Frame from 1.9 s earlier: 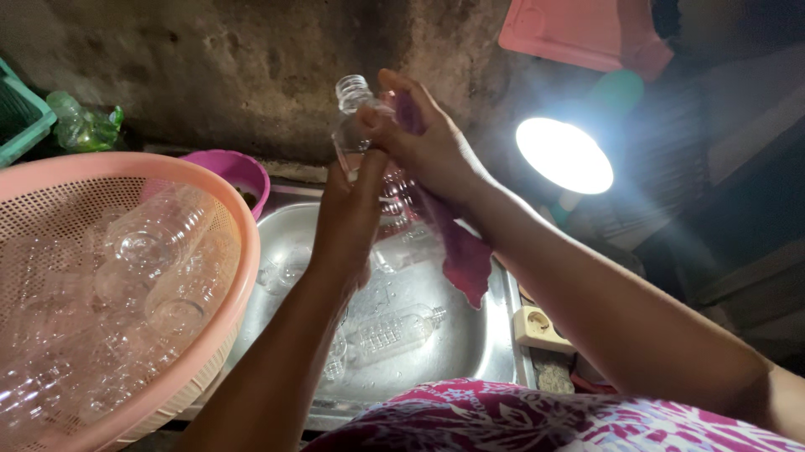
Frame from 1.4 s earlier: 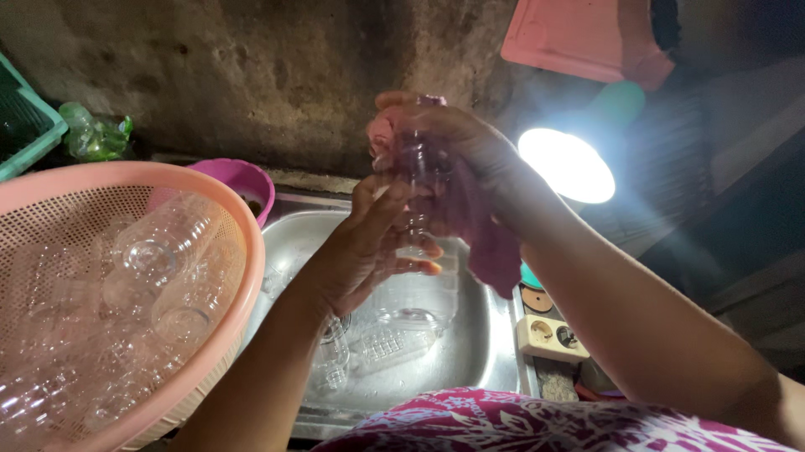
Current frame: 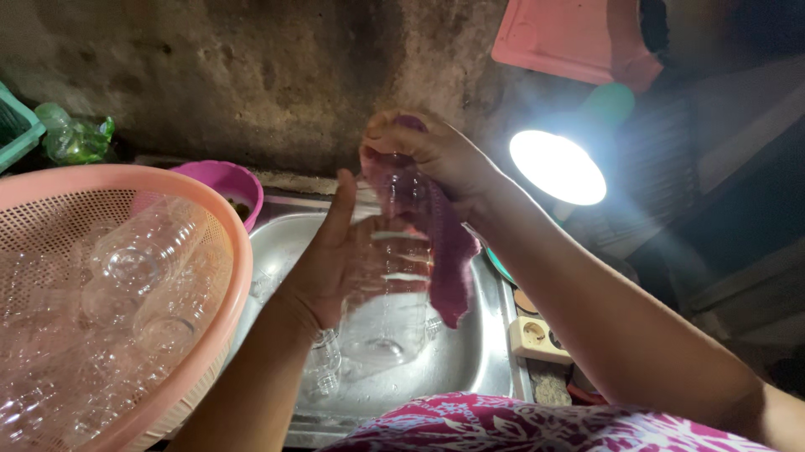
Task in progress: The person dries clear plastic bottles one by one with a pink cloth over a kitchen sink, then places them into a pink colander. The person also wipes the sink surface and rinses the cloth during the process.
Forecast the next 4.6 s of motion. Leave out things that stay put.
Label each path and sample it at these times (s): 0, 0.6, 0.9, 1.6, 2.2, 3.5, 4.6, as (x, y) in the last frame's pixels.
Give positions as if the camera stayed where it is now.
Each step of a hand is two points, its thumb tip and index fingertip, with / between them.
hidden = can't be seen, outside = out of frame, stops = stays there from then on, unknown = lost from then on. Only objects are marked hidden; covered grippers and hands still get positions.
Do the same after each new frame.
pink cloth: (438, 232) (413, 237) (436, 245) (428, 249) (405, 245) (365, 220) (392, 294)
clear plastic bottle: (392, 257) (373, 247) (380, 251) (376, 257) (374, 258) (322, 219) (104, 202)
left hand: (337, 178)/(417, 231) (395, 206)/(361, 217) (408, 213)/(382, 216) (418, 228)/(351, 218) (392, 220)/(361, 230) (298, 181)/(360, 188) (135, 178)/(92, 200)
right hand: (383, 139)/(381, 131) (388, 118)/(388, 109) (365, 153)/(363, 123) (364, 166)/(362, 143) (371, 144)/(351, 129) (365, 263)/(336, 218) (355, 230)/(375, 213)

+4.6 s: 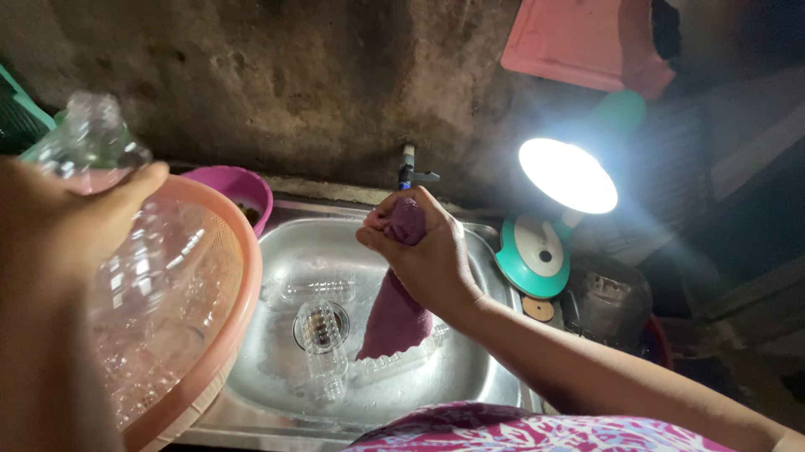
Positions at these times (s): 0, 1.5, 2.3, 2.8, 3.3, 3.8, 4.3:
pink cloth: (395, 299) (397, 279) (443, 255) (443, 265) (435, 265) (428, 265) (417, 253)
clear plastic bottle: (324, 352) (324, 352) (324, 352) (324, 352) (334, 323) (322, 314) (350, 233)
left hand: (141, 177)/(99, 199) (181, 228)/(145, 204) (357, 285)/(345, 265) (339, 345)/(312, 312) (358, 379)/(341, 349) (345, 380)/(329, 356) (336, 264)/(343, 280)
right hand: (359, 234)/(379, 217) (363, 227)/(375, 215) (443, 215)/(448, 179) (438, 225)/(446, 209) (429, 230)/(432, 217) (422, 230)/(424, 217) (407, 203)/(412, 200)

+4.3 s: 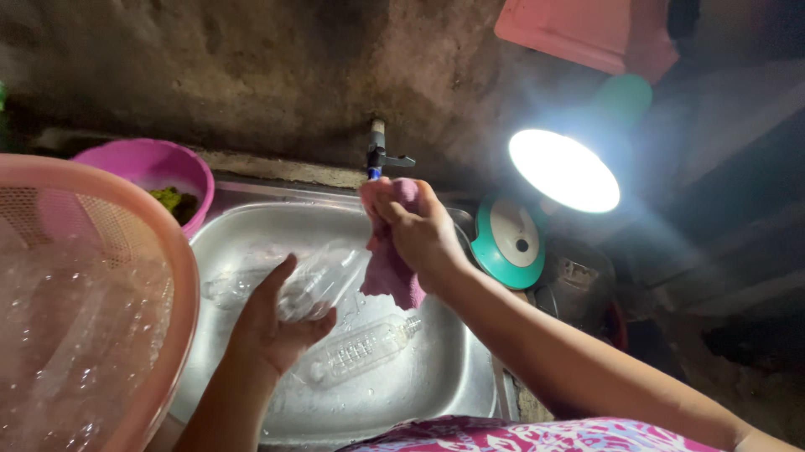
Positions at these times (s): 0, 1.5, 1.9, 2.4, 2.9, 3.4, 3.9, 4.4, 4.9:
pink cloth: (390, 251) (410, 275) (413, 248) (314, 216) (435, 316) (441, 235) (432, 250) stops
clear plastic bottle: (317, 284) (323, 194) (276, 210) (322, 282) (358, 296) (403, 358) (383, 323) (391, 339) (385, 339)
left hand: (292, 261)/(300, 274) (344, 164)/(276, 154) (269, 160)/(243, 176) (287, 178)/(348, 180) (325, 198)/(324, 198) (415, 270)/(428, 254) (416, 305)/(354, 233) (415, 297)/(393, 263) (397, 282)/(385, 254)
right hand: (378, 193)/(383, 187) (406, 176)/(407, 178) (415, 135)/(417, 120) (304, 260)/(280, 198) (327, 170)/(313, 115) (388, 134)/(361, 157) (356, 156)/(366, 139) (381, 156)/(380, 160) (383, 158)/(381, 153)

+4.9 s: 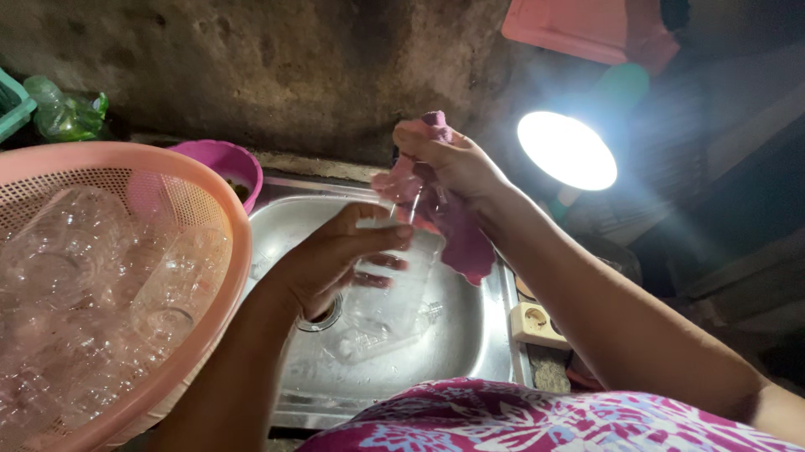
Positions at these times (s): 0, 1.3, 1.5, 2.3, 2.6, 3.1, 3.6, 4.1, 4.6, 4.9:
pink cloth: (450, 213) (369, 200) (357, 186) (386, 195) (392, 234) (387, 276) (426, 273) (414, 257) (419, 280) (429, 274)
clear plastic bottle: (395, 251) (349, 227) (341, 220) (347, 200) (345, 208) (325, 147) (347, 159) (357, 172) (362, 192) (353, 198)
left hand: (413, 234)/(408, 226) (322, 157)/(366, 167) (319, 168)/(365, 165) (335, 150)/(435, 159) (292, 166)/(324, 199) (331, 123)/(301, 154) (308, 134)/(317, 135) (377, 130)/(367, 147) (343, 155)/(353, 154) (346, 161)/(329, 181)
right hand: (403, 136)/(403, 135) (353, 203)/(343, 161) (341, 231)/(346, 160) (378, 251)/(363, 226) (377, 252)/(380, 226) (373, 180)/(367, 142) (391, 176)/(371, 176) (370, 219)/(385, 171) (385, 216)/(375, 202) (362, 229)/(391, 205)

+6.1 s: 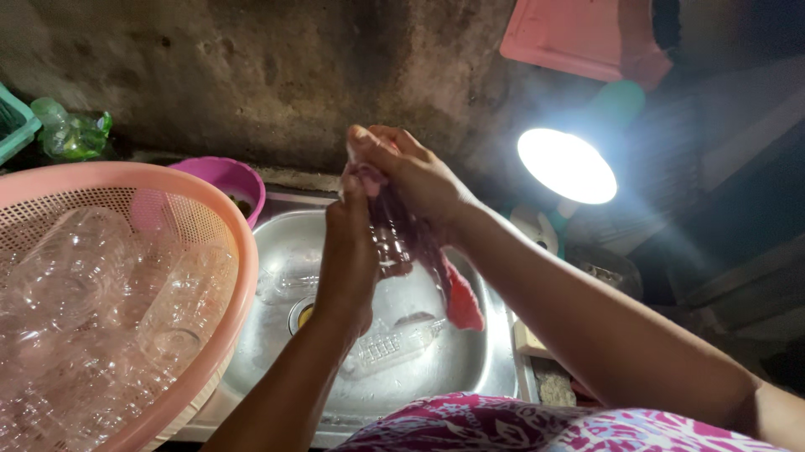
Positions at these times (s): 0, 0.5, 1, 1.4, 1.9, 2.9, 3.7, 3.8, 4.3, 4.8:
pink cloth: (430, 251) (428, 236) (420, 224) (415, 203) (411, 220) (406, 312) (385, 255) (368, 236) (309, 233) (421, 257)
clear plastic bottle: (381, 239) (391, 255) (390, 249) (387, 253) (385, 252) (317, 193) (329, 217) (316, 209) (321, 168) (370, 230)
left hand: (349, 171)/(394, 188) (352, 192)/(381, 226) (424, 275)/(382, 228) (346, 252)/(434, 234) (424, 248)/(364, 209) (288, 149)/(348, 184) (284, 171)/(348, 166) (282, 166)/(343, 167) (303, 182)/(344, 161) (339, 178)/(369, 205)
right hand: (364, 133)/(365, 137) (367, 146)/(364, 158) (381, 128)/(376, 152) (394, 101)/(377, 120) (400, 108)/(369, 147) (334, 208)/(349, 159) (367, 217)/(351, 170) (340, 241)/(334, 164) (307, 266)/(282, 207) (360, 145)/(357, 121)

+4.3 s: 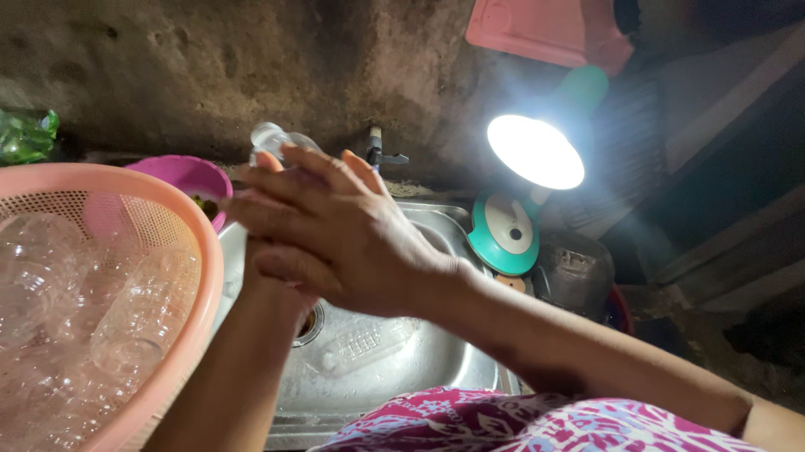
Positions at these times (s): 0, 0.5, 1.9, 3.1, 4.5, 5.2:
pink cloth: (267, 232) (392, 251) (414, 249) (453, 275) (446, 298) (415, 210)
clear plastic bottle: (284, 163) (337, 226) (361, 250) (46, 257) hidden hidden
clear plastic bottle: (361, 345) (361, 345) (361, 345) (361, 345) (381, 338) (368, 283)
left hand: (265, 178)/(308, 156) (300, 173)/(335, 200) (377, 250)/(381, 219) (109, 254)/outside (374, 354)/(375, 318) (374, 169)/(377, 159)
right hand: (266, 267)/(235, 206) (321, 138)/(320, 113) (386, 137)/(368, 162) (440, 197)/(434, 224) (405, 253)/(418, 269) (398, 175)/(390, 181)

